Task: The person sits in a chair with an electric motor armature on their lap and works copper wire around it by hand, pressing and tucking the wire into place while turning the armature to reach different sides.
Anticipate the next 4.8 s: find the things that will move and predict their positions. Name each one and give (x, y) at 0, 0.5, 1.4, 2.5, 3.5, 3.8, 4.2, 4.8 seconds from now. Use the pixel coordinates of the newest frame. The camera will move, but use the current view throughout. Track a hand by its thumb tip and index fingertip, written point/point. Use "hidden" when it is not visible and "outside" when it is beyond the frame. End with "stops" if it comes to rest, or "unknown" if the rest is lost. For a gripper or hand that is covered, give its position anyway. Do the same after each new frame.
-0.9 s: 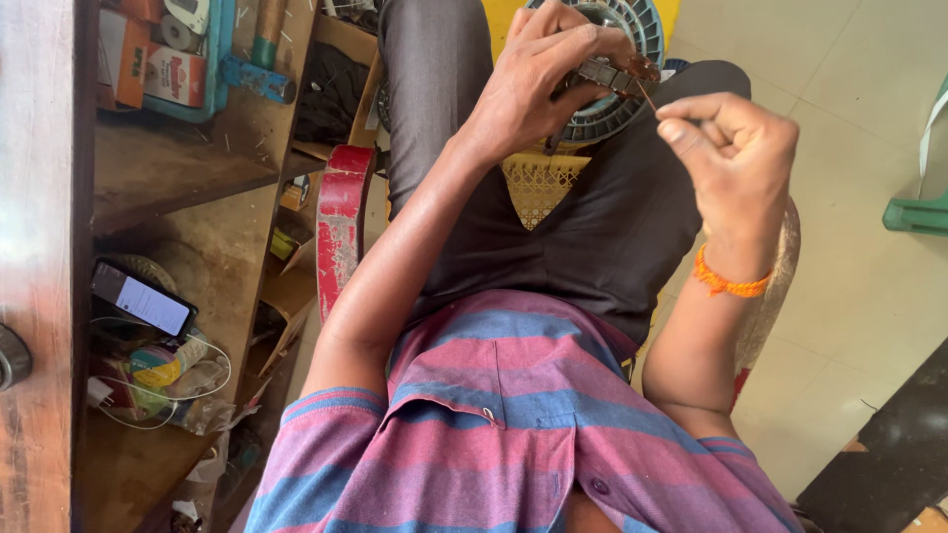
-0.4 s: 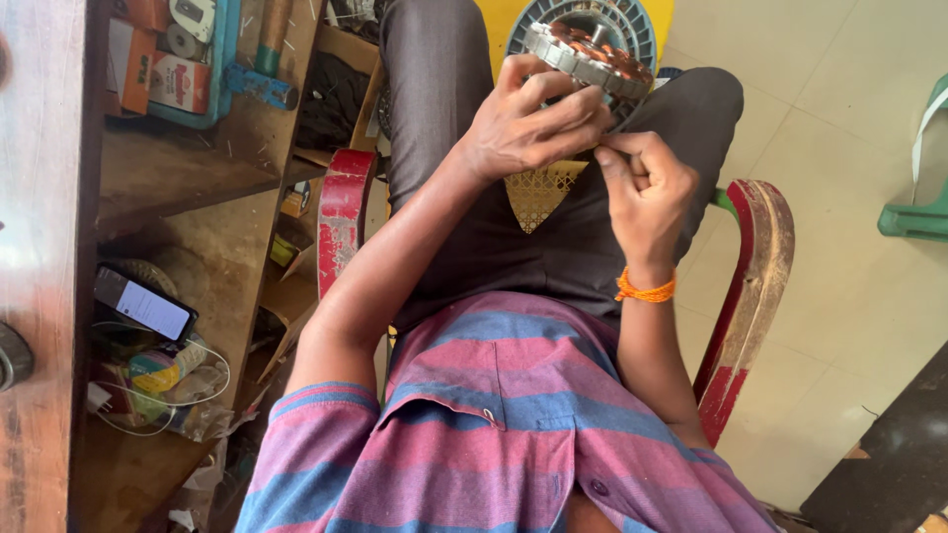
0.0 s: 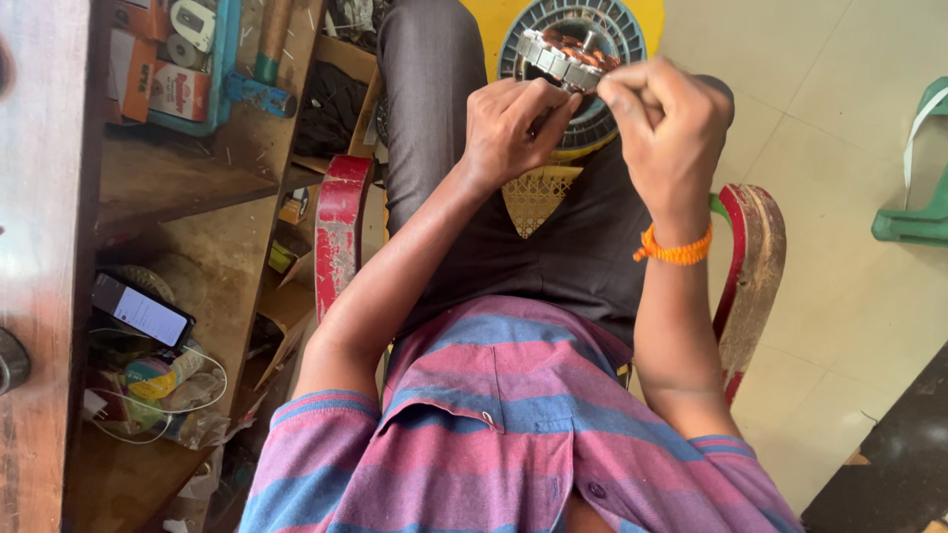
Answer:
motor armature with copper windings: (569, 61) (584, 48) (602, 80) (581, 61) (600, 75) (595, 68) (583, 63) (585, 59)
thin copper wire: (595, 87) (644, 55) (583, 137) (611, 42) (619, 114) (604, 134) (632, 109) (632, 34)
left hand: (579, 100)/(558, 109) (595, 97)/(623, 65) (594, 122)/(623, 87) (582, 95)/(563, 100) (606, 106)/(627, 65) (589, 120)/(616, 103) (584, 98)/(558, 107) (586, 93)/(575, 97)
right hand: (614, 85)/(620, 86) (657, 42)/(659, 44) (588, 139)/(596, 143) (623, 40)/(621, 34) (631, 123)/(633, 124) (604, 126)/(612, 135) (636, 115)/(649, 120) (641, 26)/(643, 31)

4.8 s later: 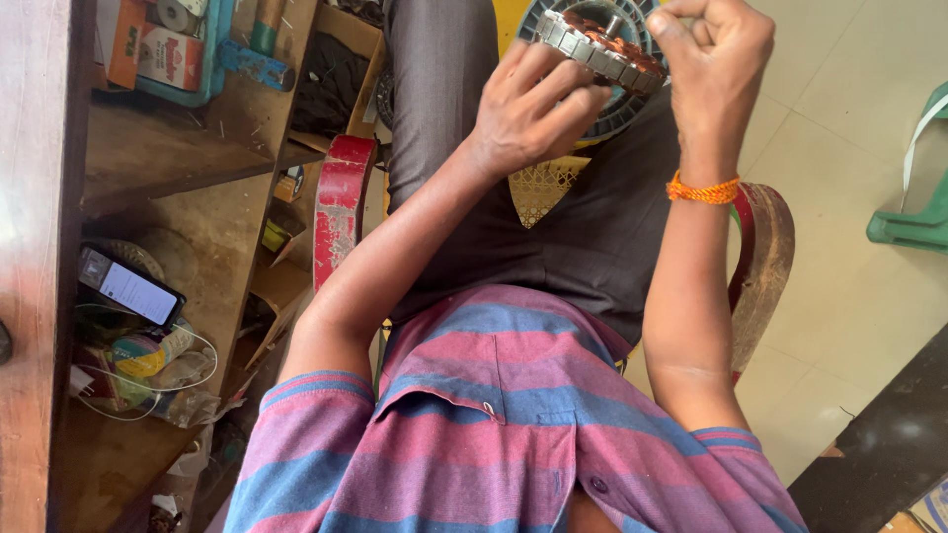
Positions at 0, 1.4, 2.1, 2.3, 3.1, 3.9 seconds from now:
motor armature with copper windings: (600, 49) (620, 70) (589, 55) (592, 51) (617, 67) (621, 66)
thin copper wire: (649, 25) (610, 106) (628, 62) (619, 35) (660, 98) (646, 111)
left hand: (599, 84)/(588, 88) (603, 103)/(643, 58) (589, 96)/(571, 96) (594, 88)/(573, 90) (608, 89)/(637, 48) (613, 88)/(643, 45)
right hand: (659, 17)/(660, 22) (613, 115)/(617, 116) (645, 55)/(653, 63) (635, 28)/(639, 32) (686, 102)/(690, 110) (652, 122)/(658, 124)

